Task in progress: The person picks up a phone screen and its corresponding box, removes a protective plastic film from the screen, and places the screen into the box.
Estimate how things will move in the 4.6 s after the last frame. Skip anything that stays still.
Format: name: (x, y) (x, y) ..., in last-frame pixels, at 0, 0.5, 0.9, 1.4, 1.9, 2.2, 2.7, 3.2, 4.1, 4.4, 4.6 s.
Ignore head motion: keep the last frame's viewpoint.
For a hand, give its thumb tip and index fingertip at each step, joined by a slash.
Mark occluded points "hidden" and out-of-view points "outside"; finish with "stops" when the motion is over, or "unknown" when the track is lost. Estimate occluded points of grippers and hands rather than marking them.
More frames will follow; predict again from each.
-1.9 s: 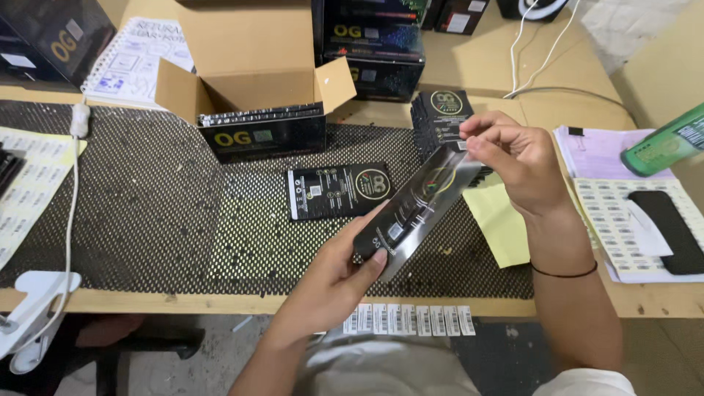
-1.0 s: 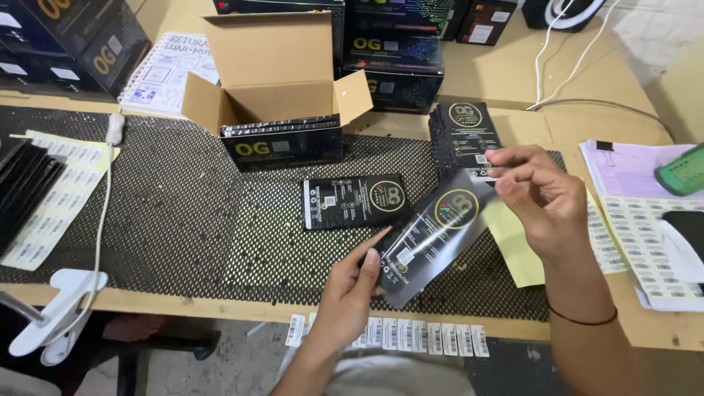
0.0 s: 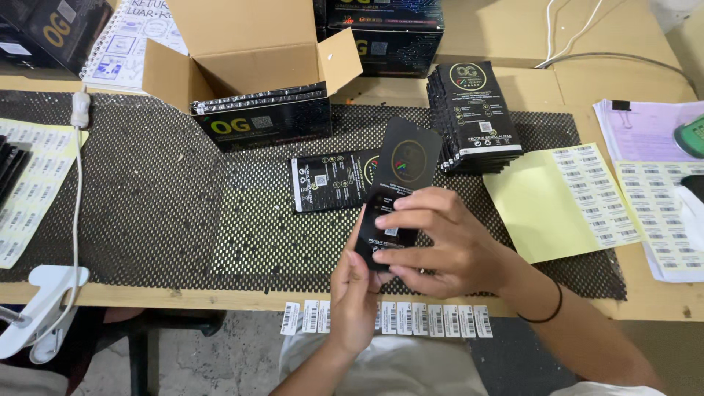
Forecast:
phone screen with silver back and orange flex cable: (396, 204) (410, 197) (415, 214) (417, 209) (410, 238) (408, 243) (400, 250) (408, 202) (397, 191) (388, 210) (382, 218)
clear printed protective film: (398, 198) (410, 197) (415, 214) (417, 209) (410, 238) (408, 243) (400, 250) (408, 202) hidden hidden hidden
left hand: (355, 253)/(367, 214) (367, 256)/(377, 219) (368, 266)/(376, 233) (390, 263)/(391, 231) (409, 264)/(416, 250) (394, 263)/(392, 284) (389, 258)/(373, 289) (443, 287)/(403, 226) (397, 281)/(377, 219) (395, 284)/(374, 235) (396, 299)/(369, 254)
right hand: (393, 265)/(377, 257) (422, 216)/(406, 219) (473, 149)/(454, 149) (456, 167)/(427, 154) (434, 199)/(432, 219) (431, 204)/(443, 226) (417, 211)/(416, 230) (442, 178)/(451, 205) (429, 207)/(421, 194) (448, 274)/(428, 241) (478, 355)/(470, 305)

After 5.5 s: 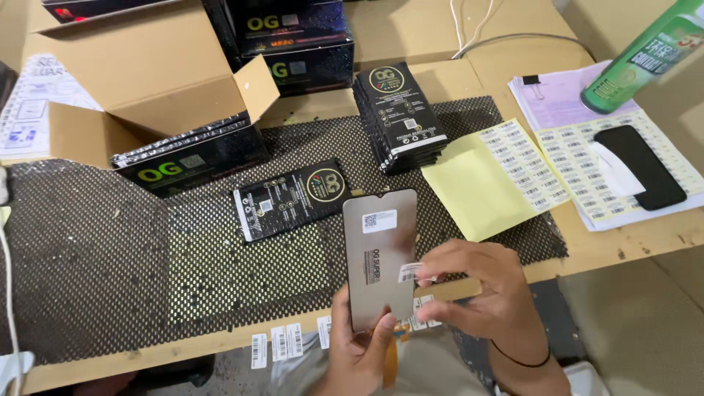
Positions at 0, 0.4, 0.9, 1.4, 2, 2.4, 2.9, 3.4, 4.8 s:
phone screen with silver back and orange flex cable: (381, 260) (381, 265) (381, 255) (391, 118) (415, 97) hidden hidden hidden hidden
black OG bubble sleeve: (292, 199) (292, 199) (292, 199) (292, 194) (287, 181) (289, 176) (183, 72) (189, 128) (184, 130)
black OG bubble sleeve: (401, 108) (401, 108) (401, 108) (401, 108) (401, 108) (401, 108) (401, 108) (403, 107) (325, 185)
small white barcode sticker: (410, 272) (379, 260) (383, 238) (400, 95) (440, 86) hidden hidden hidden hidden
left hand: (387, 318)/(368, 283) (389, 315)/(370, 287) (381, 316)/(359, 264) (342, 220)/(304, 157) (352, 198)/(283, 123) (344, 183)/(288, 124) (157, 90)/(161, 73) (223, 121)/(209, 110) (359, 207)/(356, 142)
right hand: (413, 311)/(421, 277) (393, 252)/(428, 208) (402, 233)/(389, 208) (415, 91)/(434, 41) (454, 98)/(492, 70) (350, 174)/(352, 139) (386, 139)/(389, 101) (413, 114)/(426, 96) (367, 182)/(366, 175)

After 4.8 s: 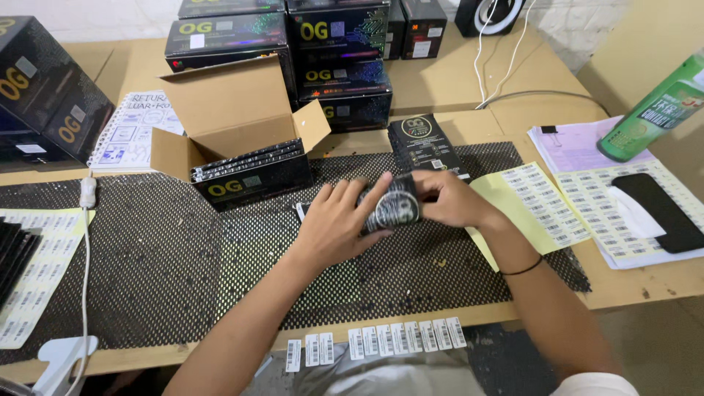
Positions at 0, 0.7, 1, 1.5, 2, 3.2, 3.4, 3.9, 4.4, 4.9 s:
phone screen with silver back and orange flex cable: hidden (422, 224) (401, 229) (402, 205) (403, 209) (429, 177) (427, 176) (431, 170) (442, 158) (438, 165)
black OG bubble sleeve: (363, 209) (333, 221) stops
left hand: (390, 232)/(391, 174) (406, 253)/(395, 254) (392, 276)/(381, 272) (415, 294)/(424, 298) (389, 298)/(376, 336) (407, 295)/(421, 288) (397, 303)/(419, 293) (418, 340)/(392, 280) (444, 341)/(443, 332) (424, 363)/(426, 342)
right hand: (398, 210)/(397, 205) (453, 197)/(440, 211) (413, 245)/(414, 254) (417, 214)/(407, 221) (419, 214)/(406, 217) (441, 187)/(452, 206) (440, 185)/(453, 202) (445, 172)/(452, 186) (460, 160)/(470, 176) (454, 167)/(466, 186)

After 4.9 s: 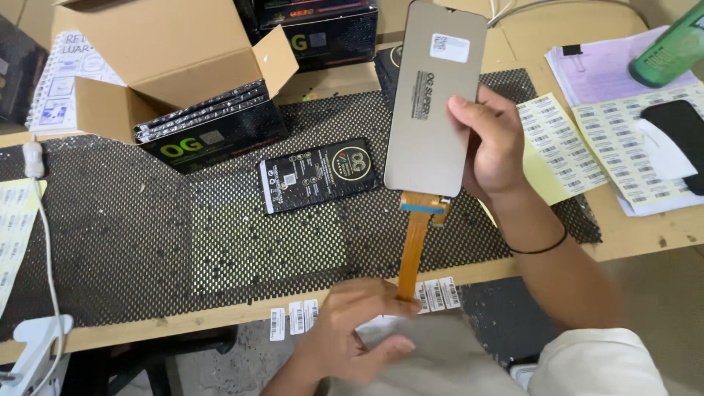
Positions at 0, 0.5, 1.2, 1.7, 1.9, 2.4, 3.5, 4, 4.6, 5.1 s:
phone screen with silver back and orange flex cable: (435, 100) (358, 173) (362, 192) (357, 206) (332, 185) (345, 208) (376, 215) (373, 227) (367, 232) (338, 203)
clear printed protective film: hidden hidden hidden hidden hidden (345, 208) (455, 295) (447, 297) (440, 296) (419, 287)
left hand: (414, 341)/(418, 315) (407, 339)/(393, 296) (384, 252)/(392, 251) (362, 259)/(381, 232) (317, 244)/(321, 220) (341, 270)/(312, 243) (398, 289)/(348, 250) (392, 291)/(355, 259) (391, 291)/(343, 259) (374, 275)/(314, 244)
right hand: (455, 102)/(469, 126) (375, 176)/(362, 177) (376, 176)/(365, 191) (363, 187)/(387, 218) (361, 190)/(343, 141) (387, 152)/(383, 145) (525, 267)/(523, 261) (505, 267)/(501, 264) (501, 266)/(496, 262) (493, 288)/(487, 283)

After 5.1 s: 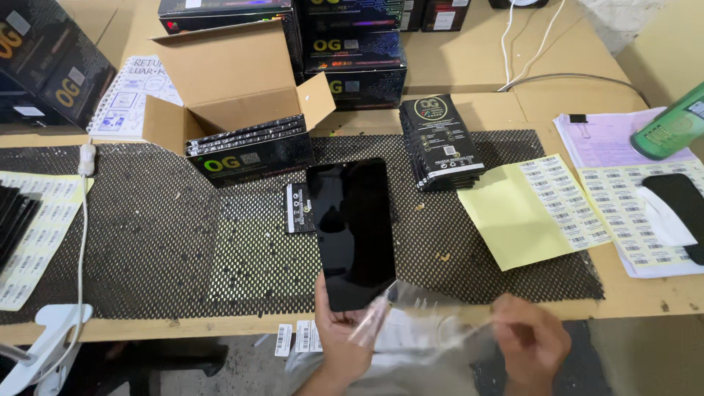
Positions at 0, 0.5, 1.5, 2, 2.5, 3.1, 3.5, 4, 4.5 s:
phone screen with silver back and orange flex cable: (354, 233) (308, 211) (420, 271) (418, 287) (416, 297) (435, 293) (413, 270) (405, 253) (424, 275)
clear printed protective film: (424, 321) (354, 284) (422, 271) (424, 281) (423, 275) (440, 293) (415, 268) (406, 250) (424, 275)
left hand: (381, 305)/(327, 268) (357, 295)/(296, 262) (377, 301)/(393, 264) (374, 299)/(398, 289) (363, 290)/(385, 286) (379, 309)/(401, 313) (357, 296)/(378, 276) (362, 299)/(376, 259) (384, 318)/(395, 281)
right hand: (494, 330)/(489, 325) outside (483, 232)/(486, 234) (478, 239)/(485, 245) (486, 237)/(490, 246) (524, 274)/(524, 277) (548, 238)/(541, 242) (388, 317)/(377, 312) (472, 222)/(462, 219)

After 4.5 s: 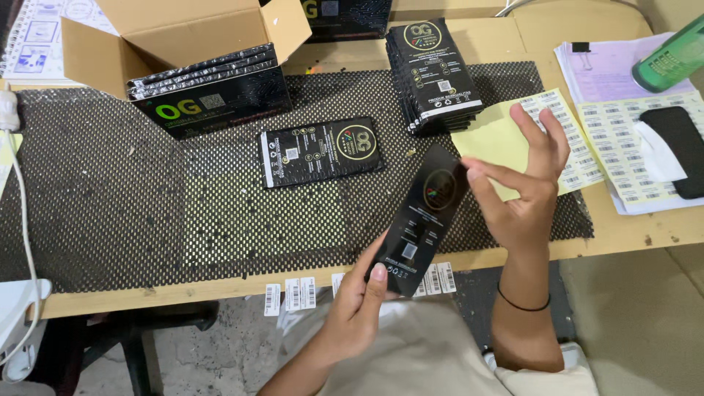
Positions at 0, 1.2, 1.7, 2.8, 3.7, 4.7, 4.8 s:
phone screen with silver back and orange flex cable: (422, 222) (431, 249) (433, 239) (393, 242) (388, 235) (402, 242) (411, 247)
clear printed protective film: (422, 222) (431, 249) (433, 239) hidden hidden hidden hidden
small white barcode sticker: (447, 277) hidden hidden (494, 287) (391, 228) (410, 232) (416, 238)
left hand: (381, 271)/(390, 230) (419, 259)/(403, 288) (449, 310)/(398, 233) (404, 304)/(397, 276) (399, 275)/(400, 262) (413, 287)/(409, 261) (414, 288)/(413, 258)
right hand: (474, 161)/(463, 158) (447, 230)/(480, 254) (452, 232)/(466, 253) (479, 278)/(502, 294) (389, 234)/(409, 188) (393, 239)/(415, 180) (391, 253)/(412, 197)

